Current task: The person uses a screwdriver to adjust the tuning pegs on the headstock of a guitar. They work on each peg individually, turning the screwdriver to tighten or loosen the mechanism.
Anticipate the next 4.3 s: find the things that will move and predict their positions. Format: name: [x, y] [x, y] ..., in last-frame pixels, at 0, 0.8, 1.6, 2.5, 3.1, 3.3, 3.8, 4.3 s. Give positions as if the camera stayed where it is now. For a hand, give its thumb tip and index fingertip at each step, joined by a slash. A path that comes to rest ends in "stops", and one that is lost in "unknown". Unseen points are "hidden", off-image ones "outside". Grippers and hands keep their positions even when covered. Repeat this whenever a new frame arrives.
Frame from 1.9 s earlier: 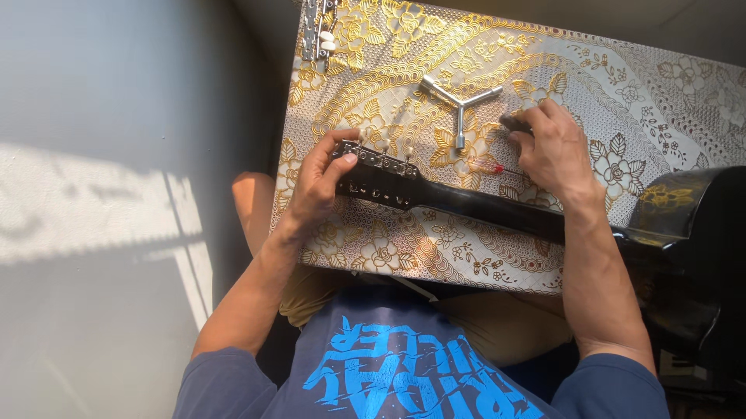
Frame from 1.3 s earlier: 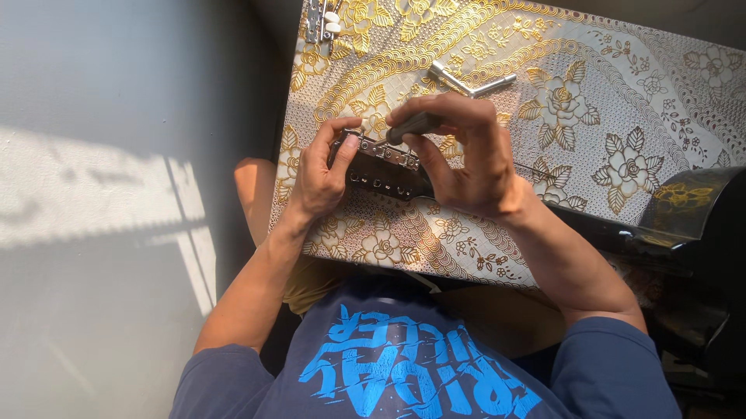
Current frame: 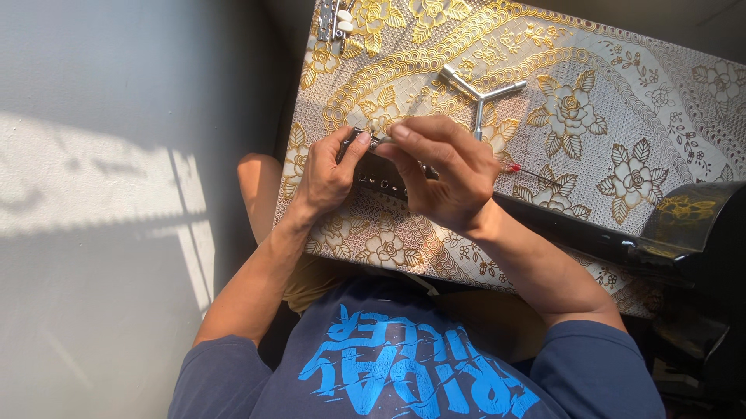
left hand: [365, 133]/[372, 152] [366, 132]/[369, 151] [361, 133]/[365, 152] [363, 144]/[371, 123] [380, 153]/[379, 139] stops
right hand: [386, 139]/[387, 127] [385, 147]/[387, 137] [382, 161]/[382, 147] [390, 138]/[389, 129] [376, 150]/[377, 145] [384, 153]/[377, 145] [400, 147]/[406, 138] [405, 141]/[411, 129]

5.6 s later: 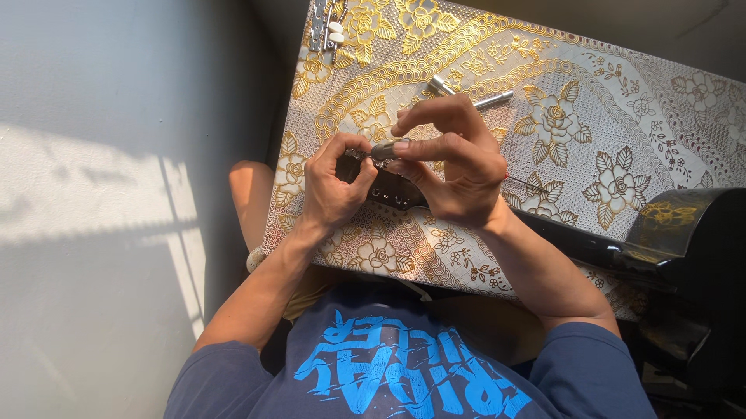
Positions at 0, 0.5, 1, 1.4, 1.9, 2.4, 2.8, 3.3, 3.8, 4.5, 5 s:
right hand: [390, 157]/[396, 148] [385, 163]/[396, 144] [397, 159]/[397, 147] [396, 156]/[401, 142] [394, 153]/[401, 137] [390, 155]/[396, 143] [385, 163]/[394, 150] [384, 162]/[393, 148] [383, 173]/[392, 157] [390, 154]/[401, 143] [390, 154]/[398, 142]

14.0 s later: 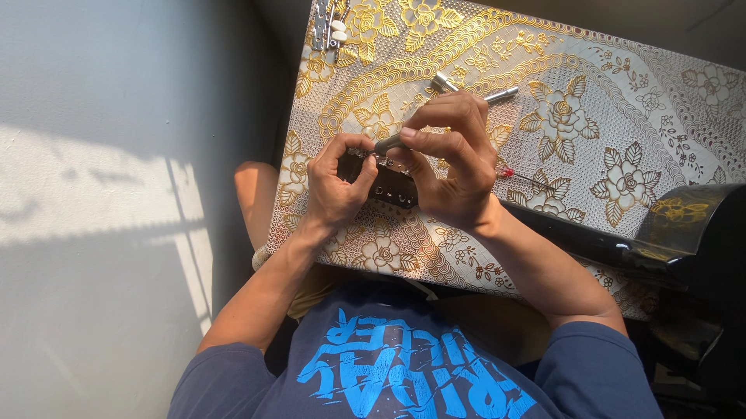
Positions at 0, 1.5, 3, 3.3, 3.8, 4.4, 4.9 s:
black-handled screwdriver: [389, 143] [388, 145] [391, 148] [386, 148] [390, 150] [448, 134] [460, 156]
right hand: [389, 151]/[398, 136] [392, 153]/[400, 132] [396, 153]/[396, 139] [391, 151]/[394, 140] [397, 145]/[388, 137] [446, 135]/[440, 125] [372, 160]/[367, 163]

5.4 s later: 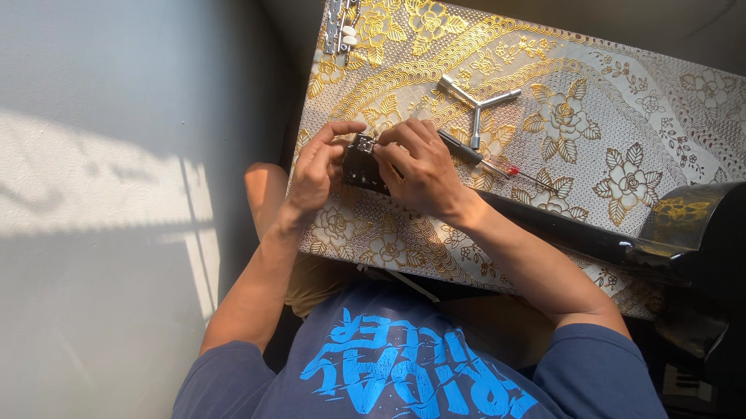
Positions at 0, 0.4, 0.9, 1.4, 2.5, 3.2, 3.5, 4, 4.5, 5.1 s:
black-handled screwdriver: [463, 150] [463, 150] [463, 150] [463, 150] [463, 150] [463, 150] [463, 150] [447, 137] [480, 103] hidden
small metal tuning peg part: hidden hidden [350, 142] [335, 101] hidden hidden hidden [384, 11] stops
left hand: [343, 161]/[369, 132] [351, 154]/[362, 129] [348, 145]/[355, 134] [337, 106]/[337, 99] outside/[377, 4] outside [382, 7]/[380, 5] [370, 143]/[354, 107] [384, 162]/[380, 120] [358, 142]/[360, 130]
right hand: [380, 151]/[378, 155] [380, 151]/[381, 159] [384, 149]/[383, 157] [397, 137]/[397, 139] [401, 8]/[401, 2] [393, 10]/[389, 9] [414, 7]/[416, 3] [440, 153]/[447, 134] [466, 114]/[467, 111] [369, 134]/[372, 134]

